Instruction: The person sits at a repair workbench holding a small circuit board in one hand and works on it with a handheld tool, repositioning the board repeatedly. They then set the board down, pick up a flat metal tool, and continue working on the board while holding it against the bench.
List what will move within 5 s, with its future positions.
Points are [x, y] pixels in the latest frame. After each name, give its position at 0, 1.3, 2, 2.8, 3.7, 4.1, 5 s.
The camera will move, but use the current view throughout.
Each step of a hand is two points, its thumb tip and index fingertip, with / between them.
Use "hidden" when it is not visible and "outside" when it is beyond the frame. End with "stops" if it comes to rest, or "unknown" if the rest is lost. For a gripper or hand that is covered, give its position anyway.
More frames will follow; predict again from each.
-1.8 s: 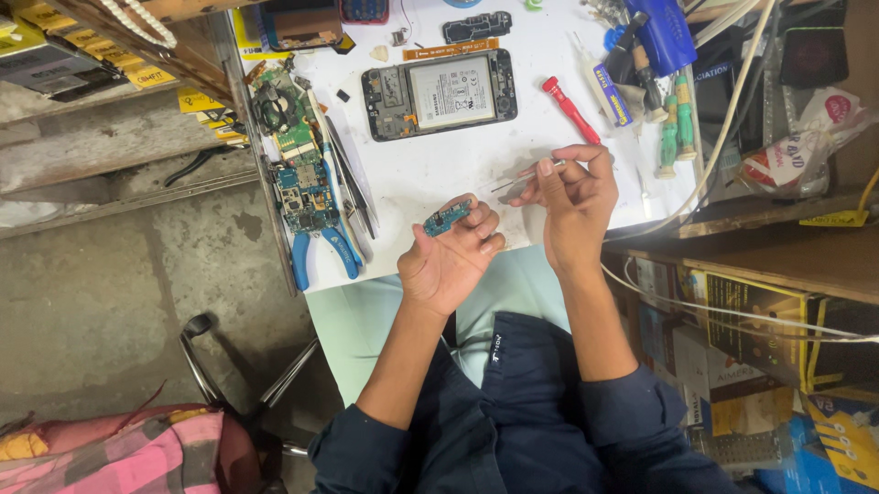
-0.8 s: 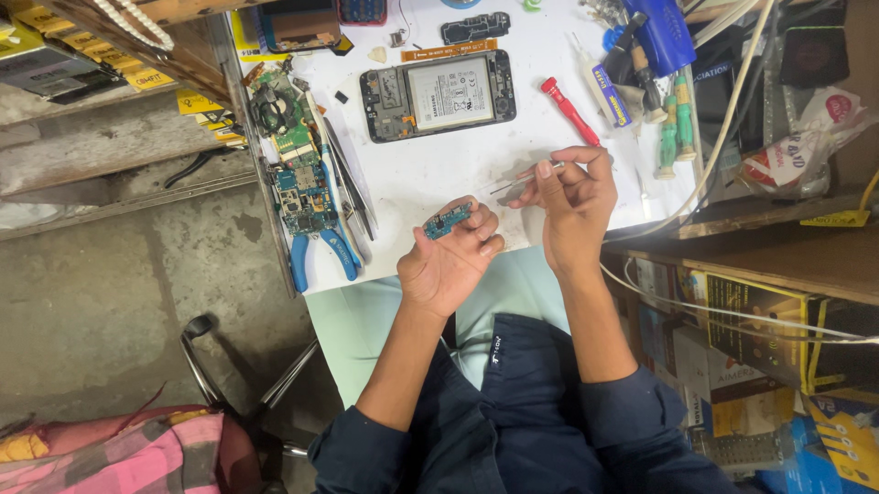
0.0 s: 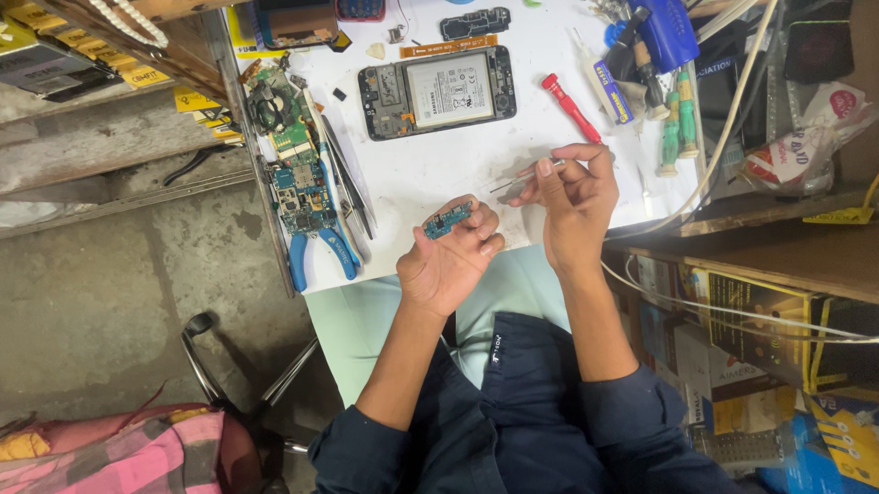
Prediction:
small blue circuit board: [446, 220] [436, 224] [483, 218] [481, 217] [482, 217] [479, 214] [473, 200]
left hand: [407, 234]/[471, 205] [395, 235]/[460, 210] [494, 238]/[472, 191] [495, 240]/[470, 192] [497, 243]/[471, 193] [494, 240]/[469, 191] [489, 227]/[464, 179]

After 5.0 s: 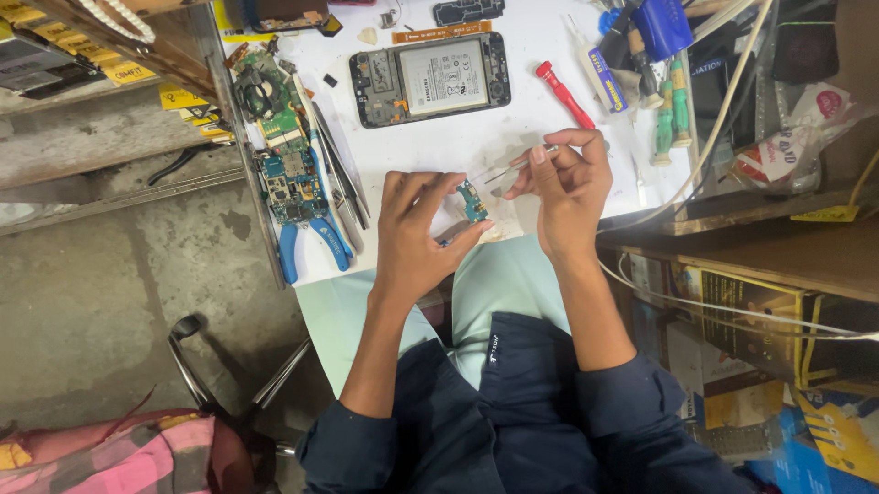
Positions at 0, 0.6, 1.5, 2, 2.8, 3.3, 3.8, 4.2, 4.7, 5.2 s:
small blue circuit board: [471, 200] [472, 204] [481, 221] stops
thin silver tweezers: [519, 165] [524, 160] [556, 156] [554, 157] [525, 162] [531, 157] [560, 122] [524, 28] stops
red screwdriver: [564, 96] [564, 96] [564, 96] [564, 96] [564, 96] [564, 96] [564, 96] [564, 96] [553, 106] [544, 114]
left hand: [485, 227]/[460, 179] [487, 227]/[473, 177] [502, 248]/[495, 189] [497, 242]/[475, 221] [420, 188]/[409, 201] [430, 185]/[418, 195] [451, 190]/[438, 201] stops
right hand: [537, 150]/[550, 139] [548, 146]/[560, 134] [579, 140]/[584, 133] [572, 143]/[577, 135] [525, 142]/[526, 132] [535, 134]/[538, 122] [538, 106]/[546, 109] [535, 43]/[532, 43] [536, 50]/[541, 46] [542, 115]/[555, 96]

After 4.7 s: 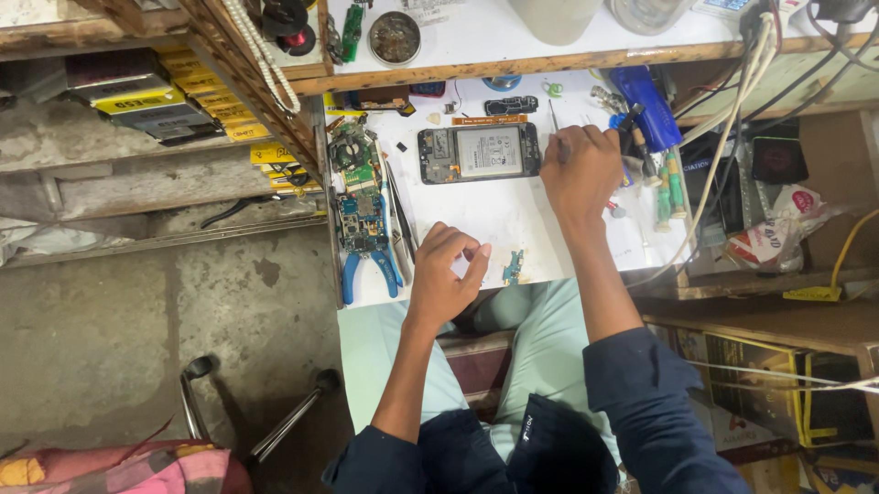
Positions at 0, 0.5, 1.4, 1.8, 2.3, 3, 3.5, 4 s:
red screwdriver: [576, 181] [568, 187] [597, 164] stops
left hand: [487, 248]/[476, 255] [484, 250]/[473, 257] [481, 249]/[469, 256] [476, 250]/[464, 257] [468, 250]/[460, 252] [476, 251]/[468, 251] [475, 253]/[467, 254] [469, 248]/[461, 249]
right hand: [556, 142]/[560, 139] [561, 192]/[572, 178] [568, 203]/[573, 201] [578, 273]/[576, 285] [648, 298]/[676, 294] [638, 312]/[656, 284] [618, 321]/[636, 310] [633, 308]/[654, 285]

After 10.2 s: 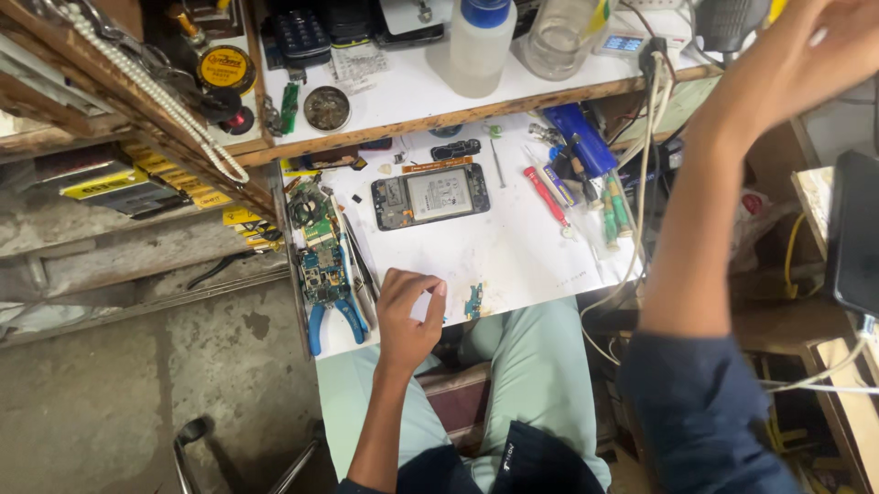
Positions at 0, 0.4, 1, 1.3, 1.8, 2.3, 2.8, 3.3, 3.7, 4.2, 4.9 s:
flat dark metal file: [360, 258] [360, 258] [360, 258] [360, 258] [357, 247] [358, 246] [372, 246] [374, 249] [379, 260] [388, 273] [418, 282]
left hand: [441, 288]/[438, 284] [378, 286]/[366, 276] [377, 275]/[362, 277] [360, 273]/[346, 267] [352, 269]/[345, 271] [355, 275]/[348, 268] [369, 275]/[358, 266] [376, 272]/[369, 270] [384, 280]/[373, 272] [385, 298]/[381, 293] [395, 310]/[397, 295]
right hand: [789, 2]/[803, 7] [517, 216]/[524, 225] [498, 283]/[502, 281] [496, 280]/[499, 276] [434, 288]/[428, 272] [385, 274]/[363, 263] [390, 265]/[390, 262] [472, 280]/[466, 269] [491, 310]/[466, 294] [489, 305]/[481, 291] [485, 300]/[483, 288]

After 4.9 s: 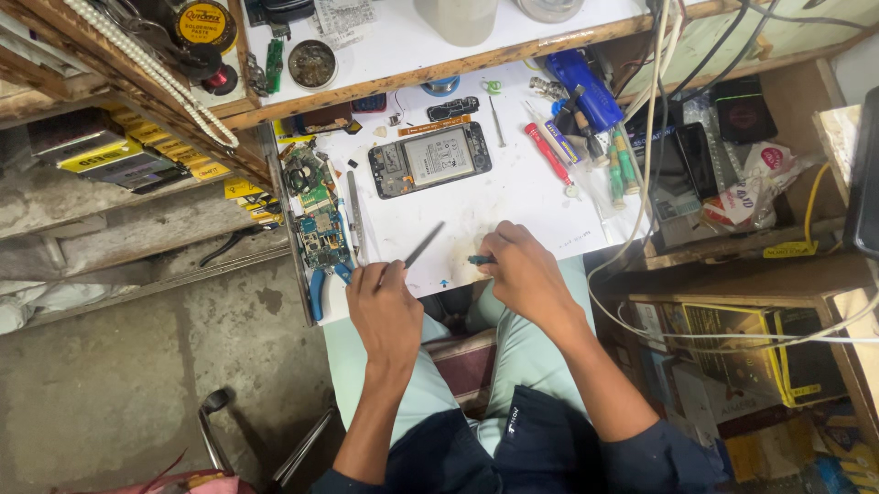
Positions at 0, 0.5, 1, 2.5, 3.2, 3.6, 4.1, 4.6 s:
small blue circuit board: [479, 259] [475, 286] [478, 275] [469, 240] [467, 239] [469, 246] stops
flat dark metal file: [419, 248] [450, 256] [460, 263] [449, 231] [457, 232] stops
left hand: [400, 279]/[402, 265] [416, 290]/[424, 262] [426, 296]/[434, 271] [411, 252]/[419, 238] [444, 247]/[451, 228] [449, 246]/[457, 234] stops
right hand: [491, 267]/[488, 255] [480, 296]/[482, 290] [486, 278]/[501, 287] [474, 240]/[488, 247] [481, 250]/[481, 245] [479, 257]/[482, 254] stops

